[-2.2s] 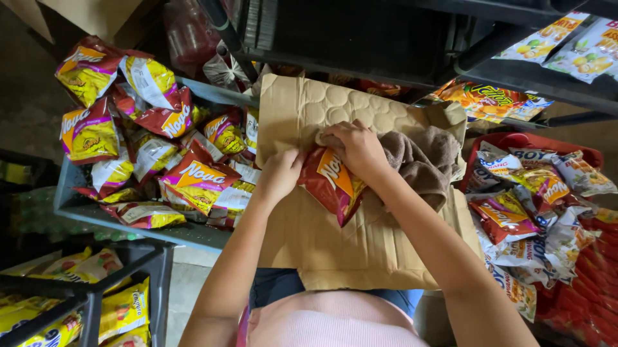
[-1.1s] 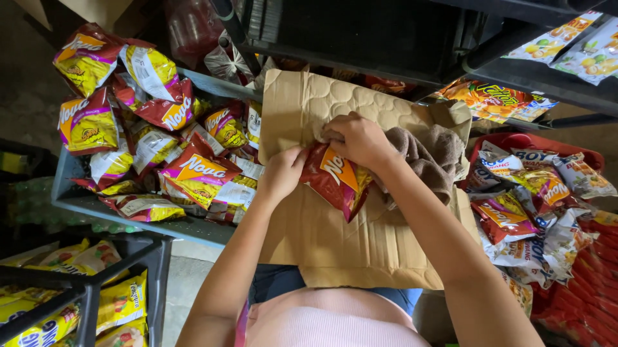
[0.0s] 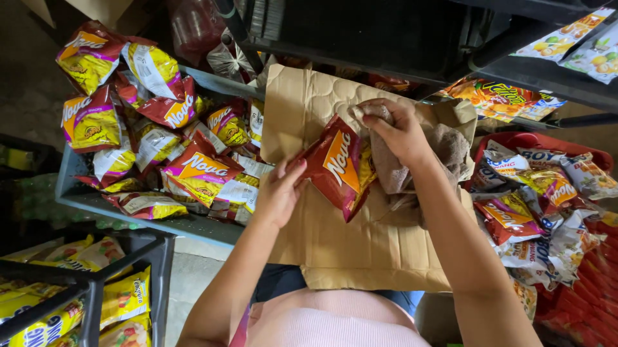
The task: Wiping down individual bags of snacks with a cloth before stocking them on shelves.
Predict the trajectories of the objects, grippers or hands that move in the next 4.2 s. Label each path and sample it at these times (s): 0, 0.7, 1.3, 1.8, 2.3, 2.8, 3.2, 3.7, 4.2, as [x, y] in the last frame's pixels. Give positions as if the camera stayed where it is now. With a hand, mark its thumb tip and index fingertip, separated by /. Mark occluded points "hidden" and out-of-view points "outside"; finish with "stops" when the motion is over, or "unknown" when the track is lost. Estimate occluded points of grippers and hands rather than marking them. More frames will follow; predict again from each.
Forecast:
red and yellow Nova snack bag: [340, 166] [336, 177] [333, 182] [335, 184] [331, 177] [338, 180] [337, 173] [341, 168] [327, 140]
brown cloth towel: [417, 156] [418, 160] [416, 160] [419, 161] [420, 163] [420, 161] [425, 163] [428, 161] [412, 170]
left hand: [306, 161]/[300, 150] [314, 170]/[301, 148] [314, 169]/[304, 146] [316, 169]/[312, 155] [312, 169]/[300, 145] [306, 158]/[303, 138] [303, 157]/[298, 136] [306, 160]/[302, 139] [282, 148]/[277, 127]
right hand: [367, 124]/[363, 111] [315, 160]/[309, 151] [311, 153]/[313, 145] [310, 156]/[314, 150] [325, 138]/[326, 132] [319, 152]/[321, 144] [338, 133]/[339, 127] [355, 127]/[356, 121] [400, 104]/[402, 99]

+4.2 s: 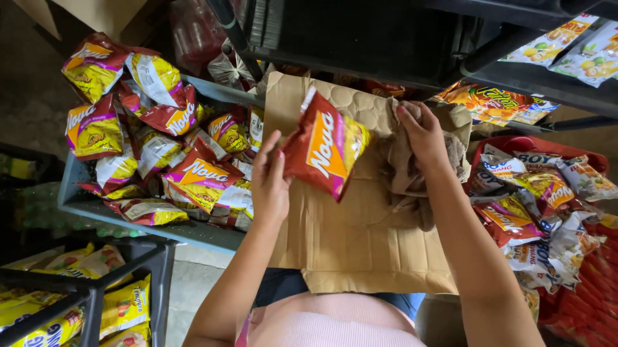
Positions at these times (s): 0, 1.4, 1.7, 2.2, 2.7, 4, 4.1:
red and yellow Nova snack bag: [326, 145] [319, 142] [326, 178] [304, 152] [333, 182] [339, 180] [335, 173]
brown cloth towel: [410, 173] [418, 185] [418, 185] [414, 176] [408, 169] [423, 170] [414, 171]
left hand: [282, 153]/[277, 132] [277, 142]/[255, 101] [341, 150]/[324, 129] [301, 112]/[289, 124] [307, 152]/[304, 156] [300, 158]/[308, 155] [298, 155]/[301, 150]
right hand: [398, 109]/[400, 104] [354, 156]/[354, 157] [353, 182]/[358, 170] [373, 134]/[364, 134] [378, 127]/[384, 114] [364, 136]/[364, 126] [381, 126]/[377, 108]

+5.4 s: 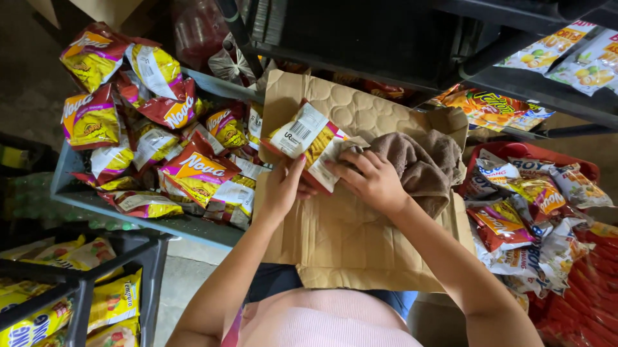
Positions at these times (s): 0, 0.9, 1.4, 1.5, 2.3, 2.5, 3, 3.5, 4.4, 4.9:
red and yellow Nova snack bag: [309, 145] [310, 138] [312, 152] [312, 152] [305, 154] [305, 155] [309, 157] [314, 156] [299, 136] [301, 141]
brown cloth towel: [417, 169] [407, 169] [414, 166] [414, 166] [400, 162] [402, 163] [410, 165] [414, 165] [403, 168] [417, 165]
left hand: [305, 156]/[302, 162] [307, 167]/[305, 183] [304, 167]/[308, 185] [304, 168]/[308, 186] [304, 168]/[305, 188] [309, 168]/[307, 187] [304, 169]/[306, 186] [307, 169]/[309, 187] [300, 166]/[302, 178] [299, 169]/[300, 172]
right hand: [341, 174]/[330, 165] [304, 154]/[298, 144] [321, 122]/[327, 111] [322, 120]/[329, 109] [284, 146]/[286, 138] [285, 140]/[287, 130] [297, 131]/[298, 118] [312, 116]/[314, 105] [298, 153]/[291, 143] [322, 115]/[324, 106]

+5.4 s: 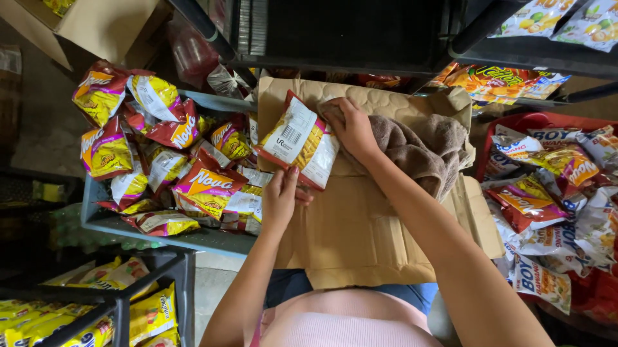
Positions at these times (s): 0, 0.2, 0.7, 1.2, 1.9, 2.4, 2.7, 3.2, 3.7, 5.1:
red and yellow Nova snack bag: [297, 141] [301, 139] [298, 124] [296, 127] [301, 131] [298, 133] [294, 132] [302, 131] [292, 138] [307, 136]
brown cloth towel: [417, 150] [421, 151] [408, 154] [409, 152] [414, 151] [410, 152] [410, 151] [413, 149] [404, 150] [418, 146]
left hand: [294, 170]/[298, 175] [319, 184]/[311, 188] [310, 175]/[312, 182] [313, 174]/[313, 183] [314, 175]/[316, 181] [316, 178]/[315, 184] [319, 177]/[318, 183] [318, 175]/[318, 183] [318, 178]/[316, 185] [311, 166]/[315, 169]
right hand: [325, 115]/[328, 104] [326, 114]/[331, 103] [299, 166]/[290, 159] [303, 140]/[302, 133] [324, 109]/[330, 100] [309, 125]/[309, 124] [293, 127]/[295, 111] [313, 101]/[319, 92] [282, 138]/[275, 117] [315, 104]/[318, 96]

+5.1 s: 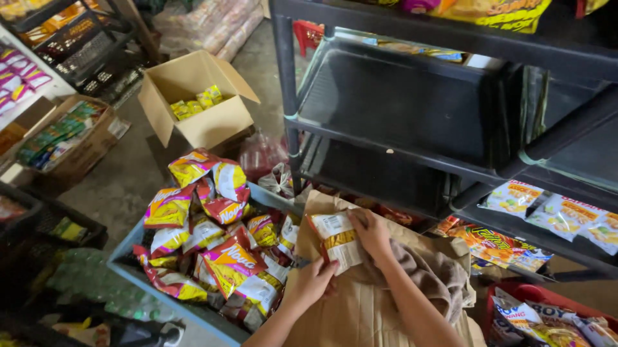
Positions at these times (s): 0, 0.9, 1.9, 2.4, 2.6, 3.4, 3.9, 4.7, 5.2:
red and yellow Nova snack bag: [338, 240] [351, 275] [362, 267] [354, 276] [348, 278] [278, 214] [208, 214] [330, 206] [356, 235]
brown cloth towel: [430, 278] [429, 280] [437, 281] [428, 282] [424, 283] [381, 280] [312, 271] [403, 247] [486, 311]
left hand: [336, 265]/[337, 271] [337, 267]/[339, 263] [347, 267]/[336, 269] [337, 265]/[338, 256] [339, 266]/[334, 265] [283, 277]/[281, 275] [230, 289]/[230, 283] [324, 271]/[320, 240] [313, 252]/[313, 254]
right hand: [352, 218]/[354, 213] [338, 251]/[343, 243] [370, 228]/[375, 234] [346, 251]/[350, 239] [336, 255]/[348, 250] [301, 259]/[310, 243] [227, 262]/[229, 247] [333, 236]/[333, 226] [503, 257]/[511, 239]

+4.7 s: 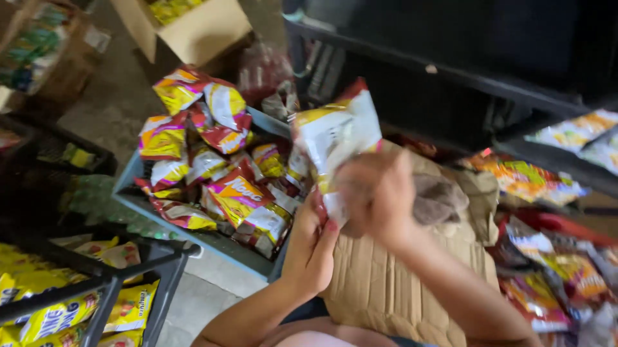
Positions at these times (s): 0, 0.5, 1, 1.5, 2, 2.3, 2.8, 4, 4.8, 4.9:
red and yellow Nova snack bag: [338, 145] [369, 174] [359, 216] [360, 201] [345, 165] [338, 175] [342, 178] [349, 201] stops
brown cloth towel: [435, 198] [521, 258] [438, 212] [438, 220] [428, 209] [431, 206] [438, 200] [433, 200] [432, 194] [430, 193]
left hand: [333, 224]/[327, 187] [318, 195]/[319, 197] [334, 209]/[335, 205] [327, 199]/[329, 199] [334, 207]/[335, 211] [334, 211]/[334, 208] [330, 211]/[331, 211] [332, 187]/[328, 194] [322, 189]/[325, 199] [323, 190]/[324, 199]
right hand: [344, 185]/[343, 173] [553, 198]/[569, 176] [340, 214]/[341, 198] [374, 158]/[385, 153] [327, 183]/[330, 167] [347, 162]/[354, 156] [370, 146]/[376, 143] [331, 175]/[334, 162] [323, 183]/[326, 175] [326, 182]/[333, 173]

